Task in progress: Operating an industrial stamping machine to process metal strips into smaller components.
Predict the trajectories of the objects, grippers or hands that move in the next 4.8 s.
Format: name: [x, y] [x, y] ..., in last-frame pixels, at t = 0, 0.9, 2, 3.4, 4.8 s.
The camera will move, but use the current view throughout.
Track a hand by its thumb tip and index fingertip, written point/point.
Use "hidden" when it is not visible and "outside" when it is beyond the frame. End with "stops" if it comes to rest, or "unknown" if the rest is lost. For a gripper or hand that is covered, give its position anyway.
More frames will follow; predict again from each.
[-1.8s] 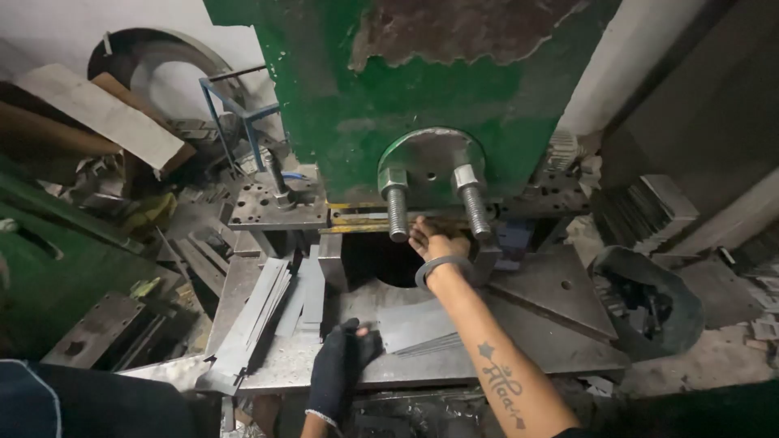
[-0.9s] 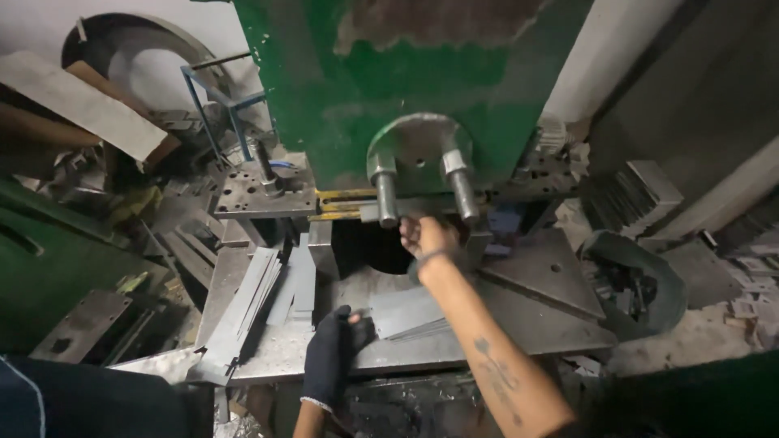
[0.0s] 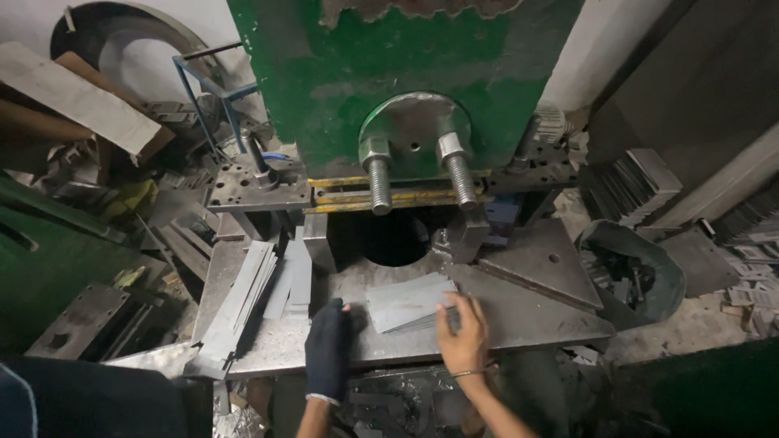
stack of grey metal strips: [411, 303] [408, 309] [415, 303] [387, 315] outside
left hand: [340, 313]/[346, 303] [381, 316]/[349, 286] [413, 330]/[399, 270] [345, 333]/[335, 310] unknown
right hand: [441, 309]/[445, 296] [424, 329]/[433, 276] [415, 342]/[426, 268] [384, 373]/[388, 289] outside

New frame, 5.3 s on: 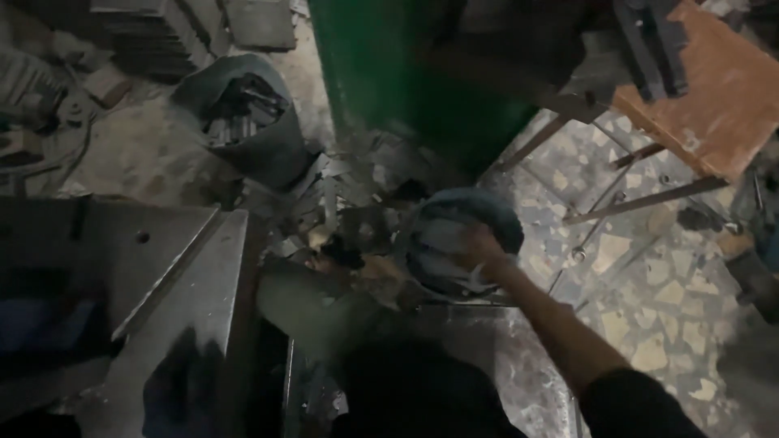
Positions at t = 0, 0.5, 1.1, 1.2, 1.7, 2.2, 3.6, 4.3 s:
bunch of grey metal strips: outside outside outside [33, 427] outside outside outside outside
right hand: [474, 245]/[479, 238] [307, 376]/[304, 361] [331, 386]/[329, 376] [325, 385]/[324, 374] [313, 387]/[309, 379] [278, 410]/[275, 401] outside outside

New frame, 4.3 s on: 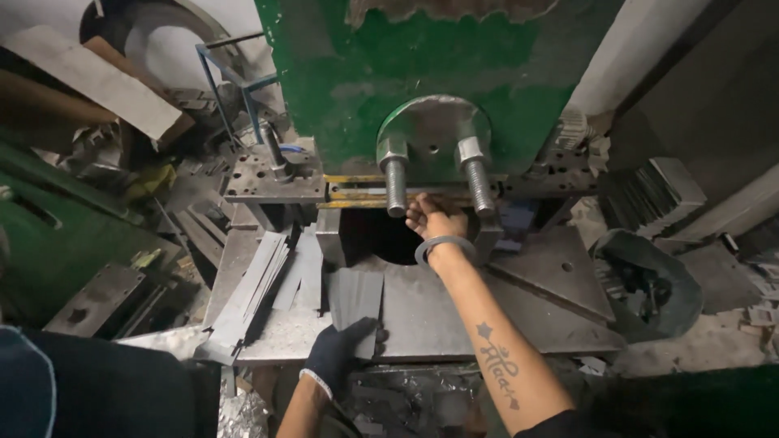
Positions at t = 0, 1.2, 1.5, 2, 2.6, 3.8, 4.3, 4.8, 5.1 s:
grey metal strip: [408, 192] [440, 320] [438, 317] [438, 317] [438, 317] [438, 317] hidden hidden hidden
grey metal strip: hidden hidden [382, 313] [406, 291] [405, 193] [430, 239] [429, 322] stops
grey metal strip: hidden hidden hidden [376, 314] [378, 317] [381, 317] [382, 320] [417, 238] [404, 193]
right hand: [424, 198]/[426, 198] [449, 322]/[447, 324] [407, 319]/[407, 317] [416, 298]/[421, 293] [420, 211]/[417, 202] [440, 246]/[433, 251] [423, 314]/[422, 320] [425, 243]/[431, 244] [417, 204]/[431, 202]

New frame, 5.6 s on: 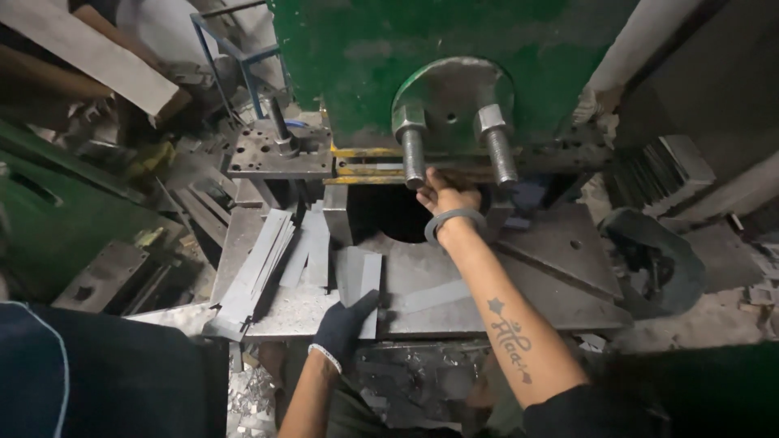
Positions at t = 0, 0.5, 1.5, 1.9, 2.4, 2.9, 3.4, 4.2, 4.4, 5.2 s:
grey metal strip: [416, 168] [419, 169] [424, 171] [443, 291] [439, 294] [439, 294] [439, 294] [439, 294] [439, 294] hidden
grey metal strip: hidden hidden hidden [376, 295] [385, 287] [416, 170] [415, 170] [418, 173] [439, 233] [450, 287]
left hand: [371, 297]/[372, 306] [365, 290]/[378, 306] [384, 281]/[370, 299] [383, 297]/[363, 302] [383, 287]/[364, 301] [383, 285]/[373, 298] [370, 284]/[372, 299] [388, 289]/[370, 294] [373, 298]/[376, 302] [378, 302]/[375, 303]
right hand: [434, 174]/[438, 174] [431, 173]/[435, 173] [433, 179]/[425, 176] [447, 294]/[447, 299] [389, 289]/[391, 284] [425, 180]/[428, 179] [428, 172]/[440, 180] [433, 181]/[421, 181] [445, 245]/[442, 244] [394, 286]/[393, 286]

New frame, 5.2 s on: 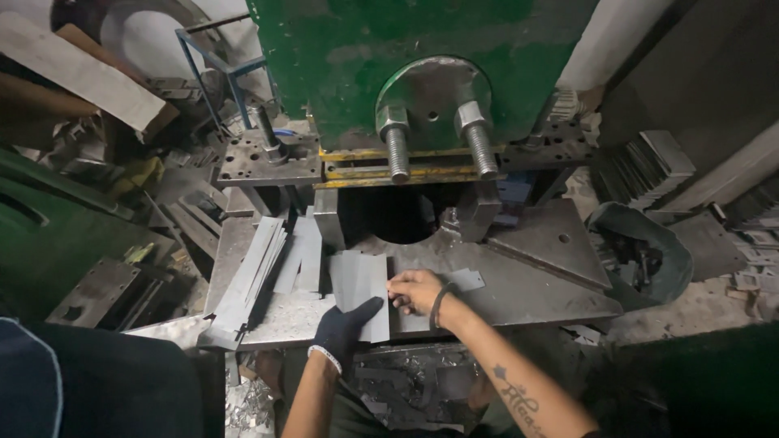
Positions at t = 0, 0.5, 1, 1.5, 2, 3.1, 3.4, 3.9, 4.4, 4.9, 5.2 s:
grey metal strip: [380, 297] [408, 236] [408, 171] [407, 171] hidden [448, 283] hidden hidden hidden hidden hidden
grey metal strip: hidden hidden hidden hidden hidden [380, 293] [402, 239] [405, 169] [405, 171] [415, 177] [421, 181]
left hand: [374, 303]/[371, 304] [366, 297]/[372, 303] [373, 300]/[375, 304] [371, 299]/[377, 305] [359, 288]/[376, 303] [379, 301]/[361, 302] [371, 304]/[373, 301] [373, 304]/[378, 306] [374, 305]/[378, 304] [368, 298]/[378, 303] [370, 297]/[378, 303]
right hand: [389, 287]/[389, 287] [417, 240]/[420, 238] [435, 185]/[452, 177] [426, 180]/[431, 178] [432, 187]/[442, 177] [383, 290]/[388, 285] [410, 247]/[418, 239] [412, 181]/[418, 175] [427, 178]/[435, 174] [429, 173]/[434, 171] [433, 190]/[432, 192]

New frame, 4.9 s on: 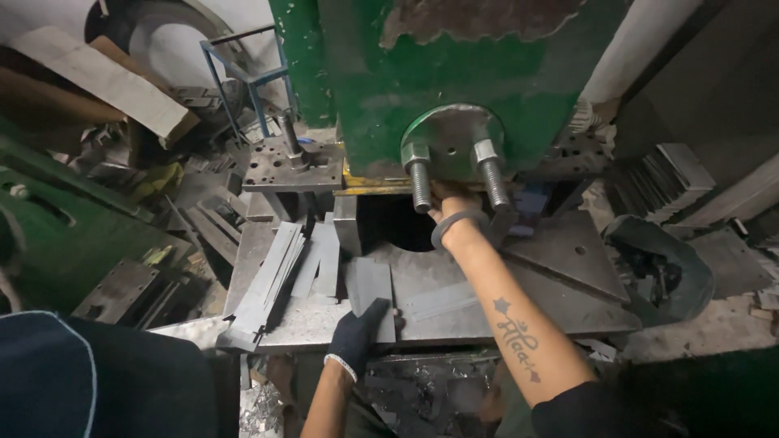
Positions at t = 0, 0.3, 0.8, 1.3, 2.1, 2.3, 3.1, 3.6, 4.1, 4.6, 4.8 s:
grey metal strip: [425, 185] [432, 189] [449, 288] hidden hidden hidden hidden hidden hidden hidden hidden
grey metal strip: hidden hidden [391, 301] [422, 237] [419, 179] [418, 178] [425, 181] [447, 291] hidden hidden hidden
grey metal strip: hidden hidden hidden hidden hidden hidden hidden [387, 300] [392, 303] [426, 234] [427, 183]
left hand: [379, 304]/[388, 309] [380, 303]/[388, 310] [386, 309]/[382, 310] [379, 301]/[387, 307] [383, 306]/[389, 308] [364, 293]/[386, 310] [377, 303]/[389, 309] [384, 308]/[379, 314] [387, 312]/[384, 315] [379, 304]/[384, 308] [381, 306]/[386, 309]
right hand: [439, 181]/[445, 179] [443, 198]/[443, 200] [433, 299]/[435, 299] [423, 251]/[425, 245] [435, 182]/[440, 184] [433, 182]/[438, 186] [438, 193]/[434, 189] [448, 297]/[447, 302] [414, 284]/[414, 281] [435, 242]/[439, 238] [438, 196]/[443, 196]

